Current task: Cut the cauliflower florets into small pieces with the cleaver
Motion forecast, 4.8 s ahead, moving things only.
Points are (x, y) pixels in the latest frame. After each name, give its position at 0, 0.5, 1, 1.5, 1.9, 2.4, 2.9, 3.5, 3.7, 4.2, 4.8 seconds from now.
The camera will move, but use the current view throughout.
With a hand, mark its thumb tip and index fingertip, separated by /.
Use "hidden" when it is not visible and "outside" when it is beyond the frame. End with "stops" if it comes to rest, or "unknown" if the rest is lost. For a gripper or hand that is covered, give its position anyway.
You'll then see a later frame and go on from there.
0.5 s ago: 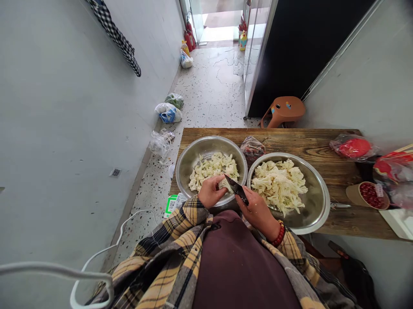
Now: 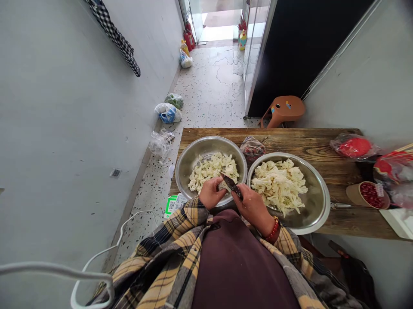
dark cleaver with wooden handle: (232, 185) (245, 179) (278, 181) (307, 179) (264, 178) (254, 183) (235, 180) (231, 190) (230, 182) (232, 168) (237, 179)
cauliflower floret: (223, 185) (232, 184) (239, 186) hidden hidden hidden hidden hidden hidden hidden hidden
cauliflower floret: hidden hidden hidden hidden (214, 188) (206, 185) (208, 177) (220, 187) (221, 188) (221, 197) (215, 182)
left hand: (227, 190)/(232, 183) (234, 188)/(235, 178) (244, 187)/(244, 180) (235, 176)/(237, 171) (211, 194)/(210, 188) (207, 186)/(208, 181) (206, 181)/(208, 172) (225, 186)/(221, 185) (227, 187)/(221, 186) (226, 198)/(224, 193) (218, 185)/(218, 175)
right hand: (233, 193)/(233, 193) (242, 188)/(243, 191) (272, 188)/(271, 194) (298, 187)/(297, 190) (260, 186)/(261, 189) (249, 191)/(250, 192) (231, 188)/(231, 189) (229, 192)/(223, 181) (229, 188)/(226, 183) (229, 176)/(230, 183) (235, 187)/(235, 193)

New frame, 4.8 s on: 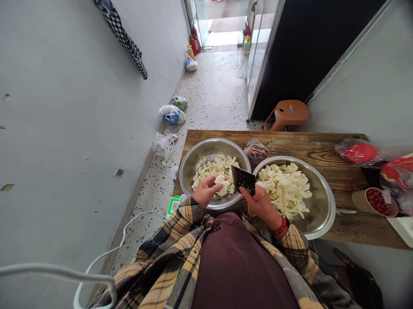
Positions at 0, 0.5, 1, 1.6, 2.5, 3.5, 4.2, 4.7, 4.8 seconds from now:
dark cleaver with wooden handle: (243, 181) (244, 184) (242, 186) (241, 183) (250, 189) (276, 185) (253, 182) (240, 177) (241, 178)
cauliflower floret: (221, 183) (229, 183) (229, 183) (232, 186) (249, 183) hidden hidden hidden hidden
cauliflower floret: hidden hidden hidden hidden hidden hidden (216, 176) (218, 180) (222, 182)
left hand: (224, 186)/(223, 176) (231, 186)/(230, 177) (232, 187)/(235, 177) (237, 188)/(241, 181) (252, 190)/(253, 184) (218, 184)/(220, 181) (214, 171)/(213, 175) (221, 182)/(221, 178) (223, 183)/(224, 178)
right hand: (241, 189)/(241, 195) (244, 192)/(243, 198) (243, 194)/(239, 191) (240, 190)/(237, 186) (249, 191)/(246, 186) (272, 191)/(271, 194) (249, 189)/(249, 193) (238, 185)/(237, 188) (239, 184)/(238, 188)

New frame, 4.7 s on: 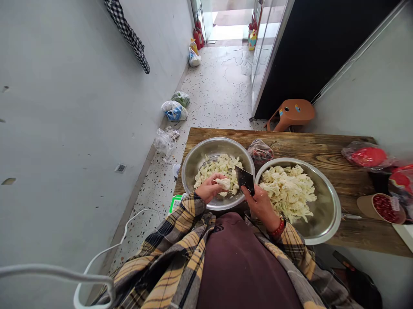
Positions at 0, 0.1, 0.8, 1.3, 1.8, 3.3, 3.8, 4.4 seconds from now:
dark cleaver with wooden handle: (245, 180) (247, 181) (235, 191) (241, 194) (263, 179) (262, 187) (254, 189) (249, 187)
cauliflower floret: (223, 183) (226, 184) (228, 190) (234, 194) (236, 191) (242, 186) (241, 190) (240, 191)
left hand: (226, 185)/(225, 180) (227, 186)/(229, 180) (239, 194)/(235, 197) (237, 196)/(235, 200) (239, 192)/(238, 188) (243, 190)/(244, 183) (246, 193)/(248, 191) (247, 197)/(247, 194)
right hand: (243, 188)/(242, 192) (245, 188)/(243, 191) (244, 198)/(234, 187) (240, 198)/(236, 194) (260, 184)/(261, 192) (261, 195)/(263, 204) (255, 197)/(251, 194) (249, 195)/(246, 193)

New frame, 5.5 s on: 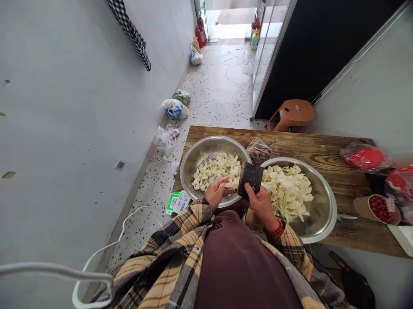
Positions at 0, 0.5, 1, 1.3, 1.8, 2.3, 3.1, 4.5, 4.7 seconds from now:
dark cleaver with wooden handle: (250, 180) (269, 183) (327, 192) (282, 175) (257, 184) (232, 180) (216, 187) (232, 186) (236, 187)
cauliflower floret: (233, 183) (252, 182) hidden hidden hidden hidden hidden hidden hidden
left hand: (227, 183)/(231, 179) (251, 184)/(253, 179) (240, 167)/(240, 162) (219, 182)/(220, 179) (219, 183)/(218, 182) (218, 182)/(219, 184) (220, 194)/(221, 198) (222, 191)/(224, 174) (221, 188)/(221, 175)
right hand: (247, 185)/(246, 189) (264, 189)/(261, 192) (316, 196)/(312, 204) (274, 181)/(270, 184) (252, 187)/(247, 189) (231, 188)/(228, 185) (220, 195)/(219, 189) (232, 193)/(234, 202) (234, 196)/(237, 204)

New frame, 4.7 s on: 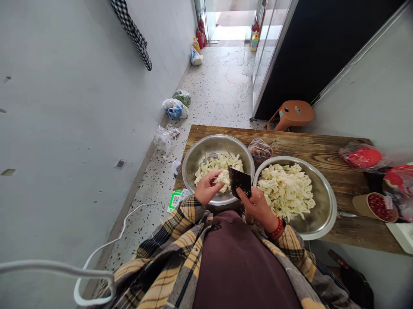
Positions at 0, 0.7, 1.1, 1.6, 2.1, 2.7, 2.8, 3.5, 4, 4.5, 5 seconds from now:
dark cleaver with wooden handle: (240, 183) (242, 183) (240, 184) (244, 181) (239, 179) (236, 179) (237, 178) (275, 177) (324, 182) (293, 178) (274, 181)
cauliflower floret: (223, 179) (225, 180) (225, 180) (228, 178) (225, 179) (225, 181) (226, 181) (239, 179) hidden hidden hidden
left hand: (225, 184)/(224, 172) (226, 183)/(226, 173) (226, 183)/(228, 171) (230, 181)/(229, 172) (228, 181)/(227, 173) (231, 184)/(230, 175) (231, 184)/(230, 175) (242, 180)/(241, 174) (273, 172)/(270, 160) (227, 190)/(226, 184) (222, 184)/(221, 180)
right hand: (238, 191)/(241, 199) (240, 191)/(241, 198) (239, 191)/(238, 195) (242, 189)/(239, 190) (238, 187)/(236, 184) (235, 185)/(233, 184) (236, 185)/(234, 184) (269, 181)/(265, 186) (315, 187)/(311, 198) (288, 182)/(286, 188) (270, 187)/(269, 196)

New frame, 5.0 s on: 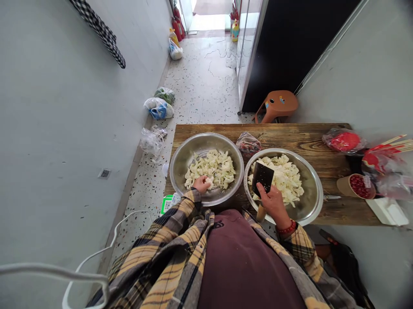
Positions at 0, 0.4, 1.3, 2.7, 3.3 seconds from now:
dark cleaver with wooden handle: (263, 179) (230, 182) (233, 184) (229, 188) (228, 188)
cauliflower floret: (210, 182) (210, 185) (213, 189) (216, 188) (218, 188)
left hand: (213, 185)/(212, 181) (205, 189)/(209, 180) (213, 194)/(215, 184) (217, 192)/(218, 180) (220, 192)/(219, 181)
right hand: (258, 185)/(258, 193) (230, 190)/(229, 193) (230, 193)/(238, 202) (228, 196)/(226, 195) (228, 196)/(226, 193)

